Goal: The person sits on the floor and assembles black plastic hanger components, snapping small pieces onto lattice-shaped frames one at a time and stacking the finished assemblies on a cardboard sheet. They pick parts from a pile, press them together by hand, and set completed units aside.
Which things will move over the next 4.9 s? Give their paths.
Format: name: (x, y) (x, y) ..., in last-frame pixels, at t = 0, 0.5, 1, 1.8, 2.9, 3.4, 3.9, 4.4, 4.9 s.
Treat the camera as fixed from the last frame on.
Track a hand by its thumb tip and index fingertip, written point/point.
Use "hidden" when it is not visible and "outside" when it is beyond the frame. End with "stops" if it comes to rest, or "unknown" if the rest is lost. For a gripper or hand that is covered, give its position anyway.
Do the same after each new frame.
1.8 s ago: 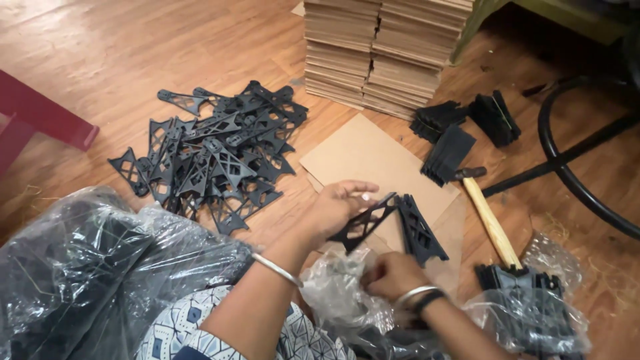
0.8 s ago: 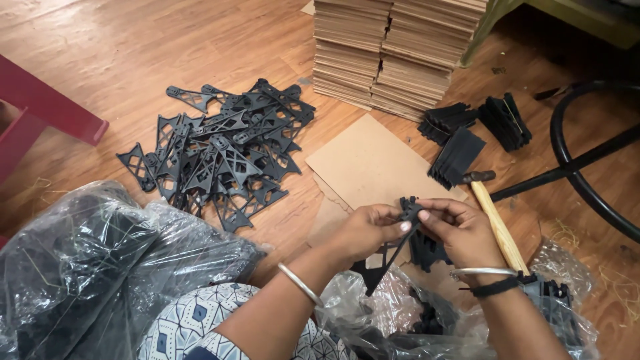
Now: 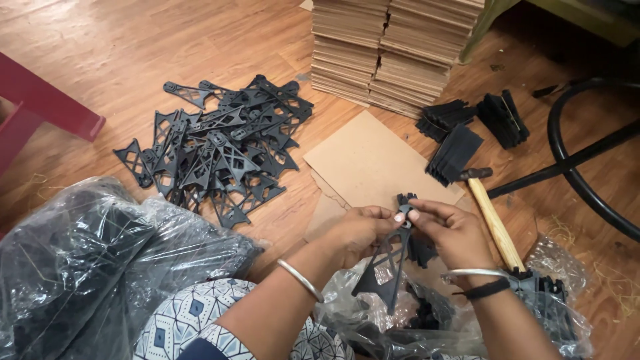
black lattice plastic frame: (389, 262) (396, 255) (381, 252) (385, 255) (388, 257) (373, 258) (386, 258) (386, 255) (314, 190)
small black plastic clip: (406, 213) (424, 201) (406, 215) (404, 212) (412, 215) (405, 220) (403, 210) (400, 210) hidden
left hand: (402, 219)/(401, 223) (401, 219)/(407, 216) (401, 223)/(400, 220) (395, 223)/(397, 210) (404, 229)/(404, 232) (404, 232)/(401, 225) (403, 219)/(399, 217) (396, 218)/(391, 218) (277, 145)/(273, 156)
right hand: (415, 218)/(413, 203) (439, 200)/(424, 196) (418, 213)/(409, 207) (412, 213)/(405, 214) (426, 214)/(420, 208) (415, 225)/(411, 215) (415, 214)/(423, 209) (404, 218)/(414, 224) (415, 257)/(442, 251)

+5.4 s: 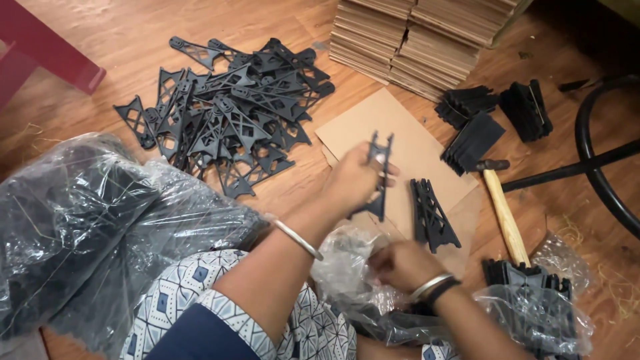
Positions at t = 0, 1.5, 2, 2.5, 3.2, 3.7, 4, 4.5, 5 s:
black lattice plastic frame: (374, 180) (395, 229) (388, 226) (397, 242) (387, 228) (386, 233) (384, 238) (381, 237) (389, 229)
small black plastic clip: hidden (425, 193) (419, 195) (417, 198) (425, 190) (419, 198) (418, 196) (414, 204) (414, 188)
left hand: (381, 156)/(387, 158) (417, 216)/(423, 210) (415, 201)/(412, 201) (413, 206)/(410, 208) (408, 198)/(414, 190) (409, 215)/(413, 206) (414, 206)/(413, 201) (416, 210)/(403, 192) (408, 195)/(398, 180)
right hand: (376, 274)/(372, 263) (437, 193)/(434, 179) (426, 198)/(423, 184) (424, 201)/(424, 184) (445, 187)/(446, 174) (433, 196)/(434, 177) (430, 197)/(430, 179) (424, 204)/(428, 186) (424, 200)/(416, 199)

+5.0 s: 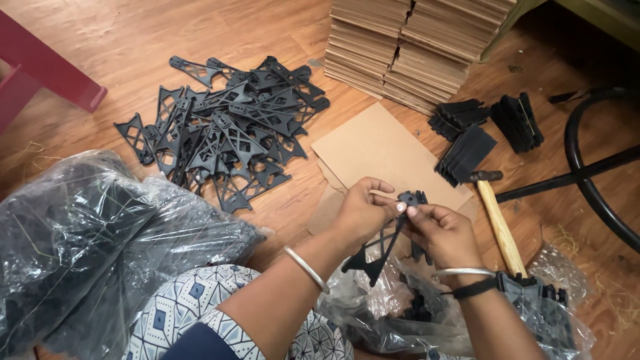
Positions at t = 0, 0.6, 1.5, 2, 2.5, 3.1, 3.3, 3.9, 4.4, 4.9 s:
black lattice plastic frame: (382, 241) (247, 123) (244, 140) stops
black lattice plastic frame: hidden (424, 219) (360, 200) (365, 205) (396, 261) (430, 298) (426, 290) (418, 298) (414, 303) (410, 304)
small black plastic clip: hidden hidden hidden hidden (464, 237) (450, 249) (445, 244) (445, 247) (443, 255) (446, 260)
left hand: (401, 206)/(391, 191) (272, 124)/(249, 123) (362, 154)/(367, 166) (362, 154)/(382, 174) (407, 208)/(416, 226) (440, 250)/(441, 275) (436, 240)/(441, 266) (435, 247)/(437, 262) (429, 278)/(437, 268) (441, 267)/(438, 267)
right hand: (417, 211)/(409, 209) (416, 242)/(448, 237) (351, 279)/(355, 270) (349, 276)/(348, 271) (460, 249)/(453, 231) (459, 256)/(452, 240) (460, 245)/(451, 232) (457, 246)/(448, 234) (459, 250)/(448, 240) (455, 267)/(448, 254)

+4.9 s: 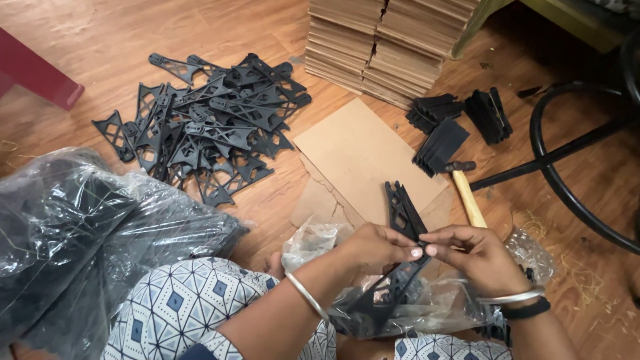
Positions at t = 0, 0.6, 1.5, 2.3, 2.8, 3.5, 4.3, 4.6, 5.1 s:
black lattice plastic frame: (388, 287) (395, 275) (394, 283) (380, 275) (385, 278) (233, 134) stops
black lattice plastic frame: hidden hidden hidden hidden hidden (412, 214) (378, 205) (345, 196) (358, 220)
small black plastic clip: (422, 247) (408, 244) hidden (393, 234) (399, 235) hidden hidden hidden hidden
left hand: (417, 253)/(415, 254) (410, 243)/(394, 242) (397, 267)/(389, 259) (390, 244)/(381, 244) (400, 231)/(381, 246) (318, 131)/(286, 136) (381, 195)/(377, 193) (354, 177)/(358, 176) (372, 191)/(378, 189)
right hand: (431, 253)/(424, 241) (411, 243)/(409, 234) (397, 262)/(402, 254) (403, 246)/(400, 246) (397, 246)/(402, 249) (420, 250)/(430, 243) (370, 252)/(368, 250) (379, 280)/(375, 263) (402, 228)/(402, 217)

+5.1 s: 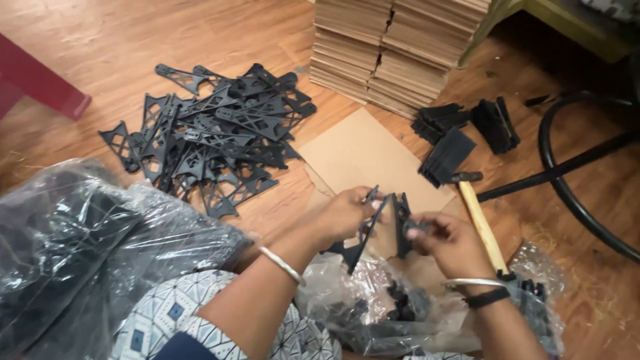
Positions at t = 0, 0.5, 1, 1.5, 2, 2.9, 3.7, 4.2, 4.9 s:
black lattice plastic frame: (364, 232) (369, 255) (371, 249) (373, 241) (376, 247) (379, 261) (387, 265) (384, 261) (378, 262)
small black plastic clip: (413, 229) (400, 220) (399, 216) (397, 213) (400, 212) (392, 224) (409, 219) (421, 221) (410, 231)
left hand: (378, 203)/(385, 201) (395, 234)/(399, 237) (397, 228)/(396, 227) (393, 220)/(390, 216) (396, 213)/(393, 211) (396, 232)/(390, 224) (405, 225)/(401, 233) (406, 235)/(415, 239) (405, 232)/(404, 239)
right hand: (409, 240)/(409, 229) (408, 219)/(404, 207) (408, 219)/(406, 209) (402, 214)/(400, 204) (402, 225)/(399, 224) (400, 242)/(396, 237) (414, 232)/(410, 228) (435, 220)/(427, 212) (418, 227)/(411, 219)

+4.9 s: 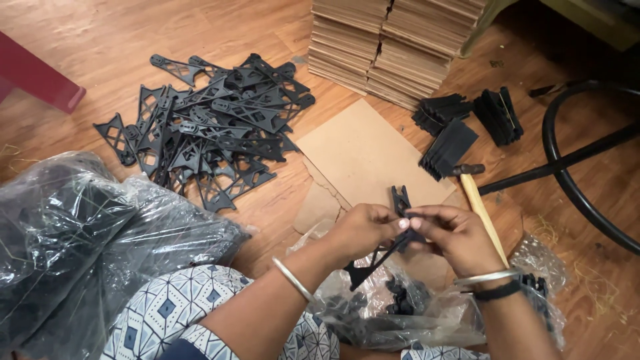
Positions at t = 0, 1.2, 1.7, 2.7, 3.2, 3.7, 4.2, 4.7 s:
black lattice plastic frame: (378, 256) (389, 245) hidden hidden hidden hidden hidden hidden
black lattice plastic frame: hidden hidden (408, 219) (354, 191) (373, 230) (392, 258) stops
small black plastic clip: (411, 224) (407, 207) hidden hidden hidden hidden hidden hidden
small black plastic clip: hidden hidden hidden hidden (435, 238) (448, 212) (444, 211) (419, 221)
left hand: (406, 226)/(404, 232) (397, 212)/(395, 211) (275, 119)/(251, 124) (362, 158)/(362, 168) (388, 186)/(393, 201) (422, 241)/(426, 241) (421, 240)/(423, 237) (420, 237)/(419, 229)
right hand: (420, 220)/(412, 212) (408, 219)/(406, 220) (401, 234)/(427, 228) (342, 269)/(337, 258) (434, 250)/(427, 227) (448, 217)/(450, 194) (455, 208)/(445, 202) (436, 217)/(428, 212)

